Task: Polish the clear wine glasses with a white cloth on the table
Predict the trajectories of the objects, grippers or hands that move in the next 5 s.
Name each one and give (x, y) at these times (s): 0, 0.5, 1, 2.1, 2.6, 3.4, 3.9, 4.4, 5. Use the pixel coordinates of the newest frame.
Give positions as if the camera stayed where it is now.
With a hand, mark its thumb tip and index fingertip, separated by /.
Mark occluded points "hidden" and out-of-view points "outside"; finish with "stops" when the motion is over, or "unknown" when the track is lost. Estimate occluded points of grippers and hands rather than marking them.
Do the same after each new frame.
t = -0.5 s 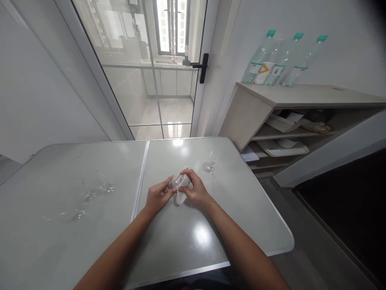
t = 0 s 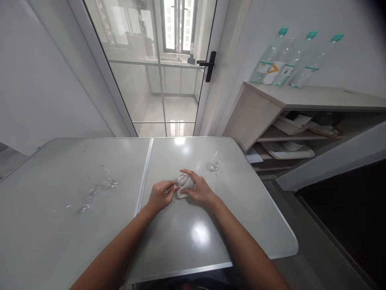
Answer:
white cloth: (185, 186) (192, 175) (202, 164) (184, 176) (184, 182) (182, 184) (178, 183) (177, 192) (177, 187)
clear wine glass: (180, 183) (181, 180) (175, 176) (178, 175) (180, 184) (179, 178) (179, 176) (172, 178) (172, 180)
left hand: (177, 187)/(176, 186) (177, 186)/(176, 186) (172, 182)/(171, 185) (174, 180)/(174, 187) (176, 190)/(177, 194) (177, 181)/(176, 187) (178, 182)/(176, 181) (168, 179)/(173, 167) (171, 178)/(169, 167)
right hand: (183, 191)/(181, 172) (193, 174)/(195, 166) (209, 166)/(207, 158) (184, 181)/(185, 164) (182, 179)/(180, 181) (185, 177)/(185, 180) (181, 181)/(179, 176) (176, 185)/(176, 187) (176, 187)/(178, 186)

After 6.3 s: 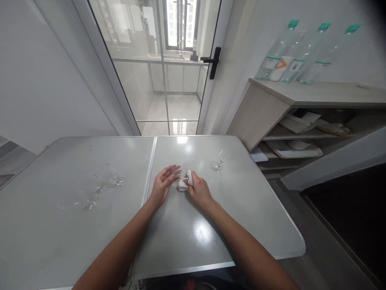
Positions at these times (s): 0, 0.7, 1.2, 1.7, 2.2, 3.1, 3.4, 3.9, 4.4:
white cloth: (185, 182) (182, 187) (183, 198) (180, 191) (180, 188) (181, 182) (179, 187) (185, 182) (184, 186)
clear wine glass: (178, 176) (177, 176) (173, 178) (176, 177) (174, 177) (171, 175) (171, 177) (167, 175) (170, 176)
left hand: (175, 175)/(175, 166) (174, 175)/(174, 166) (169, 175)/(175, 166) (172, 175)/(176, 169) (171, 173)/(174, 168) (167, 171)/(170, 166) (167, 172)/(169, 166) (171, 178)/(168, 166) (172, 181)/(169, 167)
right hand: (186, 181)/(186, 182) (184, 184)/(184, 185) (180, 187)/(182, 191) (182, 186)/(182, 187) (182, 186)/(183, 186) (182, 184)/(181, 184) (181, 187)/(182, 189) (185, 181)/(186, 179) unknown

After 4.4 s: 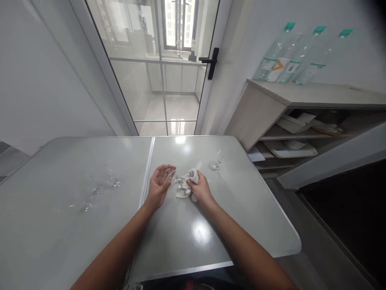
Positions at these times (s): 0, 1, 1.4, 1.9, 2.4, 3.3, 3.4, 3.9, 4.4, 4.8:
white cloth: (182, 187) (178, 196) (196, 194) (208, 188) (209, 188) (184, 187) (182, 185) (181, 192) (176, 192) (173, 196)
clear wine glass: (169, 176) (177, 178) (211, 177) (223, 172) (222, 171) (217, 174) stops
clear wine glass: (78, 205) (78, 205) (78, 205) (78, 205) (78, 205) (78, 205) (78, 205) (78, 205) (70, 208) (143, 196)
left hand: (170, 182)/(168, 168) (174, 182)/(173, 167) (163, 171)/(168, 168) (161, 170)/(168, 169) (162, 171)/(168, 170) (168, 176)/(171, 184) (167, 174)/(169, 181) (100, 209)/(86, 212) (77, 202)/(58, 203) (145, 204)/(136, 191)

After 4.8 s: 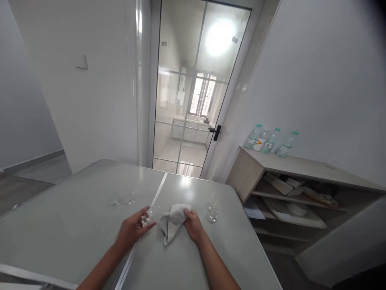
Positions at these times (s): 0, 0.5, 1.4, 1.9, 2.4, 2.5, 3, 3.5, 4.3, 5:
white cloth: (173, 222) (178, 215) (171, 223) (172, 219) (175, 219) (176, 220) (177, 216) (175, 218) (175, 216) (178, 217)
clear wine glass: (150, 217) (167, 214) (169, 223) (170, 219) (170, 218) (171, 219) (173, 217) (172, 220) stops
left hand: (151, 222)/(148, 208) (169, 219)/(168, 206) (170, 231)/(171, 214) (169, 224)/(171, 211) (168, 224)/(170, 211) (168, 224)/(171, 211) (171, 223)/(174, 209) (171, 228)/(173, 211) (172, 226)/(173, 210) (170, 223)/(174, 213)
right hand: (185, 209)/(180, 209) (178, 220)/(178, 210) (170, 226)/(170, 215) (175, 213)/(173, 212) (183, 209)/(178, 202) (182, 210)/(177, 203) (182, 214)/(175, 209) (181, 211)/(176, 204) (176, 216)/(174, 212) (176, 214)/(176, 208)

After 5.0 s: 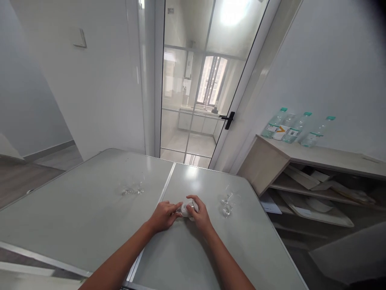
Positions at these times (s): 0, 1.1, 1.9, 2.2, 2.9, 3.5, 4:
white cloth: (188, 208) (191, 203) (190, 214) (192, 219) (188, 219) (192, 224) (191, 217)
left hand: (179, 213)/(183, 203) (178, 210)/(180, 199) (181, 220)/(177, 203) (179, 222)/(179, 205) (181, 222)/(174, 210) (179, 219)/(172, 213) (179, 214)/(179, 211)
right hand: (187, 205)/(186, 199) (202, 199)/(198, 193) (190, 213)/(187, 197) (192, 218)/(185, 210) (188, 220)/(185, 220) (185, 218)/(185, 218) (187, 211)/(189, 213)

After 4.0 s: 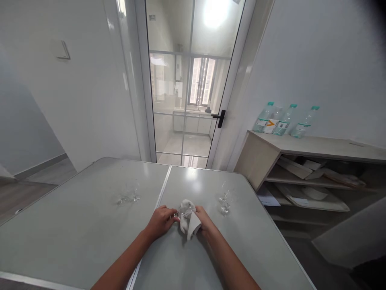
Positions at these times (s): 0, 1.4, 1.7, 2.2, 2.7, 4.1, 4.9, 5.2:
white cloth: (189, 219) (188, 210) (188, 215) (191, 223) (193, 215) (201, 196) (181, 210) (189, 204)
left hand: (178, 217)/(177, 214) (176, 210)/(173, 218) (178, 214)/(176, 213) (178, 222)/(179, 221) (181, 222)/(176, 226) (180, 217)/(178, 216) (176, 211)/(176, 216) (181, 223)/(179, 224)
right hand: (185, 213)/(187, 215) (189, 216)/(182, 207) (192, 197)/(185, 200) (182, 220)/(181, 220) (184, 219)/(182, 217) (194, 202)/(192, 198) (180, 214)/(178, 199) (187, 204)/(183, 208)

